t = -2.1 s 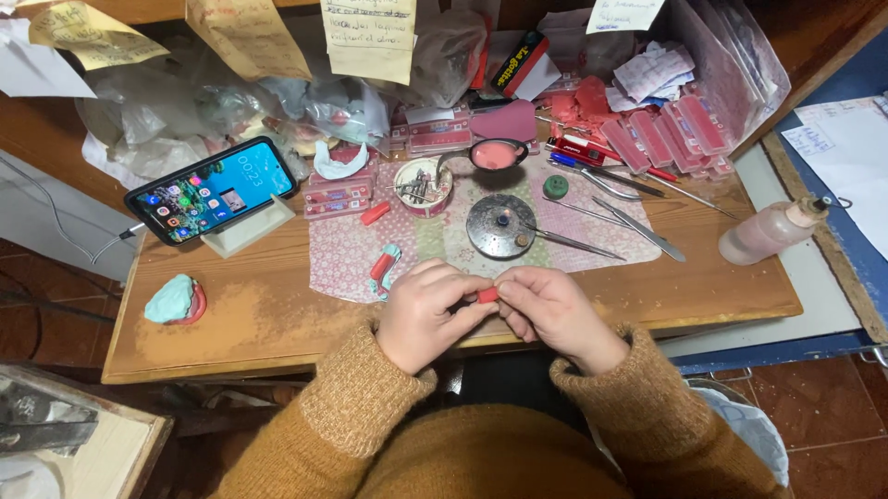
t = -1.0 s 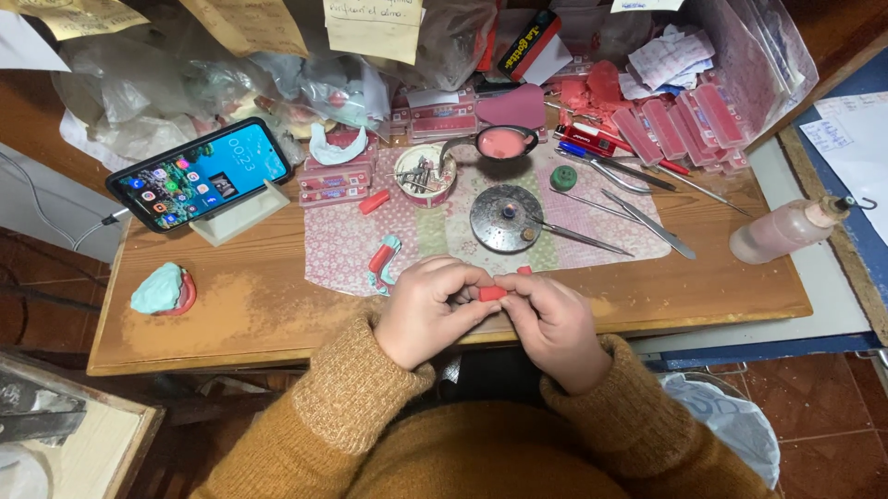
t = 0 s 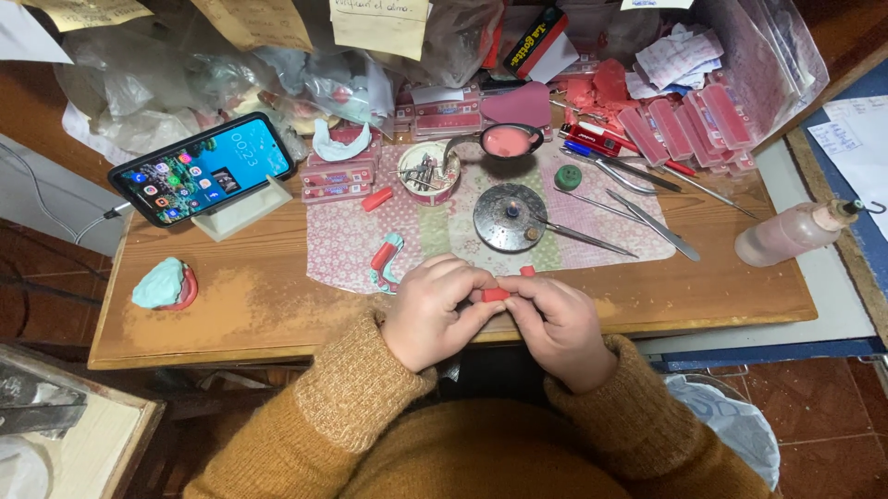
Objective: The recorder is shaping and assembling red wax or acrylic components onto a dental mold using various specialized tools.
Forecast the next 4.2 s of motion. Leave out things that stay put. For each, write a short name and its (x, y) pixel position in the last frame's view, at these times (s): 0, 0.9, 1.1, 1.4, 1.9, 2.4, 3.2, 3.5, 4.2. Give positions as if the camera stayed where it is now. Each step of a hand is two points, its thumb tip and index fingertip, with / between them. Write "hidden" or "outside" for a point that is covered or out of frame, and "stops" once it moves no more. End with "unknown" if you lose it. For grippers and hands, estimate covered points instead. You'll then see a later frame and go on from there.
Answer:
red wax roll: (494, 295) (491, 286) (527, 211) (531, 204) (534, 201) (464, 259) (405, 286) stops
teal U-shaped dental mold: (383, 262) (383, 262) (383, 262) (383, 262) (383, 262) (373, 280) (380, 268) (383, 268) (389, 265)
left hand: (502, 306)/(489, 289) (493, 305)/(484, 277) (458, 306)/(434, 229) (396, 307)/(372, 251) (388, 311)/(366, 263) (389, 309)/(373, 267) (398, 297)/(394, 281) stops
right hand: (508, 299)/(500, 282) (508, 291)/(506, 273) (537, 229)/(540, 205) (537, 219)/(543, 194) (536, 218)/(544, 192) (475, 266)/(477, 249) (417, 295)/(411, 278) stops

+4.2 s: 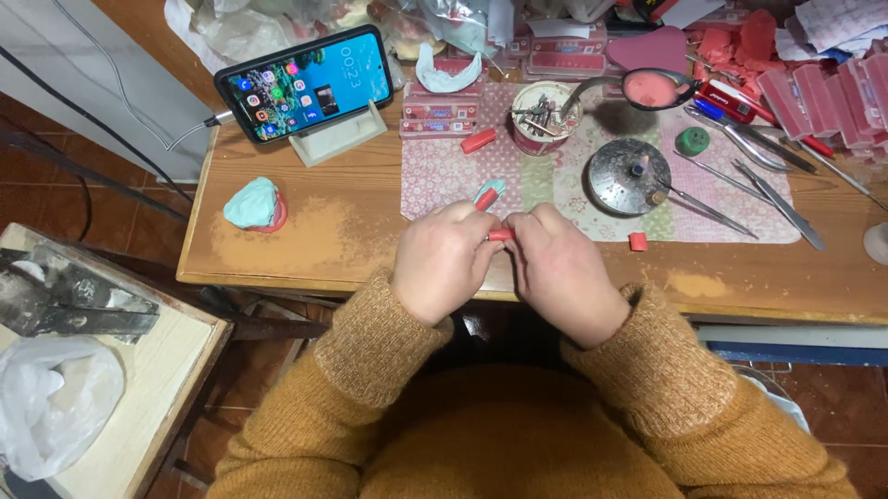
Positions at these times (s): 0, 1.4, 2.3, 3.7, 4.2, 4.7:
red wax roll: (499, 234) (503, 235) (510, 211) stops
small red wax piece: (638, 241) (640, 241) (604, 266) (602, 229) stops
flat metal scalpel: (783, 207) (783, 207) (783, 207) (628, 251) (613, 243) (602, 238)
left hand: (498, 244)/(495, 231) (484, 261)/(504, 156) (610, 282)/(610, 253) (605, 235)/(587, 237) (599, 232)/(582, 236) (600, 229)/(585, 234)
right hand: (511, 245)/(510, 227) (628, 245)/(658, 241) (609, 273)/(615, 262) (648, 270)/(636, 253) (643, 270)/(623, 250) (637, 273)/(615, 247)

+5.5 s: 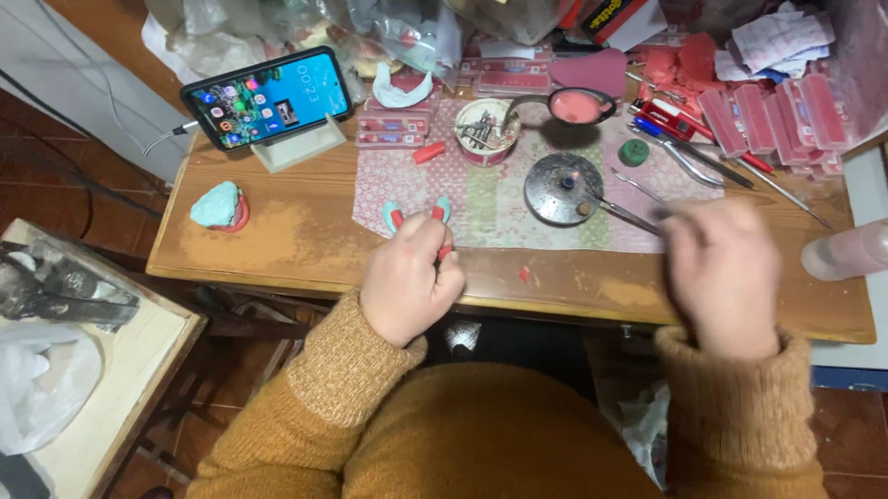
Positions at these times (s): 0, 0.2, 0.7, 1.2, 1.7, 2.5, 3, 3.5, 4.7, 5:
small red wax piece: (444, 252) (447, 249) (471, 246) (496, 244) (522, 241) hidden hidden (527, 269) (585, 163) (586, 154)
flat metal scalpel: (663, 211) (668, 191) (700, 227) stops
left hand: (449, 258)/(440, 251) (458, 256)/(443, 251) (396, 115)/(393, 84) unknown
right hand: (673, 222)/(673, 216) (668, 219)/(672, 209) (535, 260)/(536, 242) (578, 234)/(583, 213) (520, 252)/(524, 230) (520, 268)/(523, 248) (521, 275)/(524, 255) (524, 276)/(532, 247) (587, 172)/(596, 155) (587, 167)/(597, 149)

